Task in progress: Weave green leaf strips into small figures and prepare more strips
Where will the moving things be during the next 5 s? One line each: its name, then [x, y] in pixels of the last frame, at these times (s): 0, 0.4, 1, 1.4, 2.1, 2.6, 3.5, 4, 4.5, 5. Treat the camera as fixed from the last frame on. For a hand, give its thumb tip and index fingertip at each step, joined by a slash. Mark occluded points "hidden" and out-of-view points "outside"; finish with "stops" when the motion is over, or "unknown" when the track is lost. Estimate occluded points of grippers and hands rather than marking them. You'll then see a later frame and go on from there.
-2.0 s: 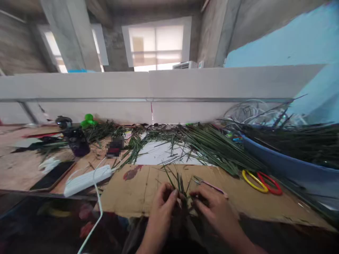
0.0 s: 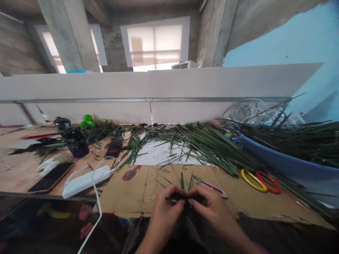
woven green leaf figure: [186, 200] [185, 199] [186, 198] [188, 199] [190, 198] [193, 198] [191, 196] [195, 208] [197, 207] [199, 208]
left hand: [183, 202]/[187, 198] [180, 198]/[188, 197] [183, 196]/[187, 196] [182, 197]/[188, 196] [181, 197]/[186, 198] [176, 193]/[179, 199] [181, 198]/[175, 187] [181, 219]/[192, 219] [192, 230]/[204, 234] [192, 229]/[202, 223]
right hand: [189, 200]/[188, 202] [188, 199]/[188, 202] [188, 200]/[186, 200] [192, 195]/[193, 197] [198, 194]/[198, 191] [203, 197]/[202, 194] [203, 192]/[201, 191] [194, 195]/[194, 197] [199, 197]/[196, 197] [204, 197]/[203, 197]

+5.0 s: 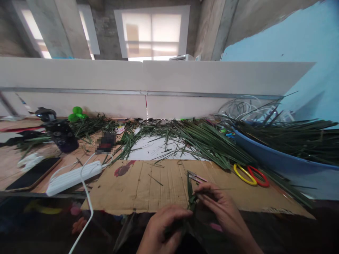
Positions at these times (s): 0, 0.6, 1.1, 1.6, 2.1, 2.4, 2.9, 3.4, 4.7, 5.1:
woven green leaf figure: [192, 204] [195, 208] [192, 208] [190, 206] [187, 206] [187, 208] [181, 204] [185, 205] [187, 211] [185, 205]
left hand: [185, 225]/[195, 219] [199, 225]/[191, 201] [198, 222]/[191, 204] [188, 212]/[188, 206] [184, 202]/[184, 205] [188, 200]/[184, 198] [190, 205]/[191, 205] [186, 199]/[184, 203] [185, 210]/[184, 210] [183, 207]/[189, 204]
right hand: [198, 193]/[196, 192] [202, 201]/[202, 201] [198, 205]/[200, 205] [196, 202]/[196, 201] [194, 199]/[193, 200] [192, 194]/[191, 196] [182, 196]/[180, 198] [190, 201]/[191, 208] [192, 209]/[190, 212] [191, 205]/[190, 209]

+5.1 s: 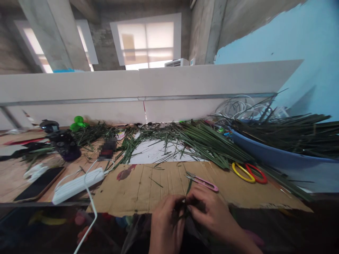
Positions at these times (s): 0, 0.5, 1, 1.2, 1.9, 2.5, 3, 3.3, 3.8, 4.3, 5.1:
left hand: [182, 208]/[188, 204] [182, 208]/[186, 210] [182, 205]/[186, 209] [180, 205]/[184, 209] [178, 205]/[180, 209] [173, 206]/[175, 208] [186, 195]/[184, 198] [181, 200]/[188, 198] [183, 194]/[185, 203] [183, 204]/[182, 201] [177, 198]/[183, 200]
right hand: [190, 205]/[190, 209] [187, 203]/[184, 205] [191, 208]/[186, 205] [190, 201]/[185, 200] [193, 195]/[192, 202] [195, 194]/[197, 203] [193, 196]/[191, 198] [187, 193]/[186, 195] [188, 195]/[186, 199] [187, 200]/[186, 202] [186, 197]/[185, 200]

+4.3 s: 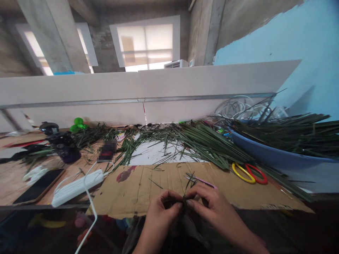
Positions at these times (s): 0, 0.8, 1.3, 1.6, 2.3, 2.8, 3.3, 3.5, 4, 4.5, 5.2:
left hand: [183, 206]/[182, 202] [177, 200]/[183, 201] [179, 200]/[181, 200] [181, 199]/[179, 199] [177, 203]/[185, 199] [179, 199]/[186, 198] [180, 198]/[187, 199] [178, 199]/[185, 199] [176, 201]/[183, 197] [177, 197]/[182, 200] [178, 195]/[181, 201]
right hand: [187, 202]/[186, 203] [186, 198]/[184, 202] [186, 199]/[184, 200] [186, 202]/[186, 205] [187, 201]/[184, 202] [185, 197]/[180, 197] [184, 201]/[179, 200] [184, 201]/[181, 200] [186, 201]/[186, 203] [183, 199]/[182, 197] [188, 199]/[188, 198]

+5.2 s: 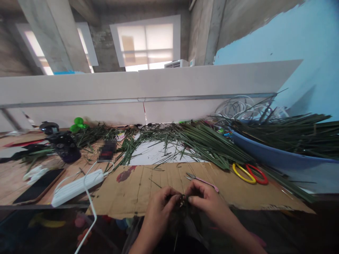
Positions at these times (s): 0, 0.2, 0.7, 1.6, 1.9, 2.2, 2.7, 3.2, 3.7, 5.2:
woven green leaf figure: [183, 201] [185, 201] [188, 201] [188, 198] [187, 198] [184, 197] [183, 196] [185, 202] [188, 204] [186, 193]
left hand: [178, 195]/[182, 201] [178, 193]/[178, 201] [177, 190]/[177, 197] [175, 195]/[181, 189] [189, 214]/[187, 184] [186, 202]/[189, 189] [184, 199]/[186, 198] [180, 200]/[182, 204] [180, 198]/[176, 208] [185, 191]/[182, 189]
right hand: [189, 199]/[188, 198] [191, 198]/[191, 198] [195, 199]/[195, 197] [196, 193]/[195, 193] [194, 193]/[194, 193] [192, 193]/[192, 193] [196, 195]/[189, 194] [190, 195]/[190, 196] [195, 198]/[191, 195] [207, 174]/[196, 164]

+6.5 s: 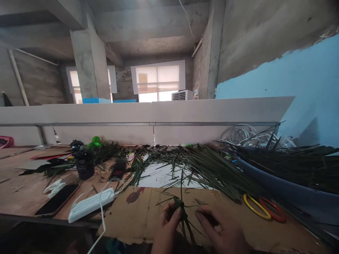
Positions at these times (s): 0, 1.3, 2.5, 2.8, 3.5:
woven green leaf figure: [179, 205] [183, 221] [183, 225] [181, 224] [178, 218]
left hand: [180, 207]/[180, 204] [182, 229]/[185, 227] [182, 232]/[182, 232] [181, 232]/[182, 233] [179, 226]/[181, 223]
right hand: [196, 214]/[195, 216] [192, 220]/[192, 221] [193, 222]/[189, 213] [194, 222]/[192, 224] [204, 199]/[205, 191]

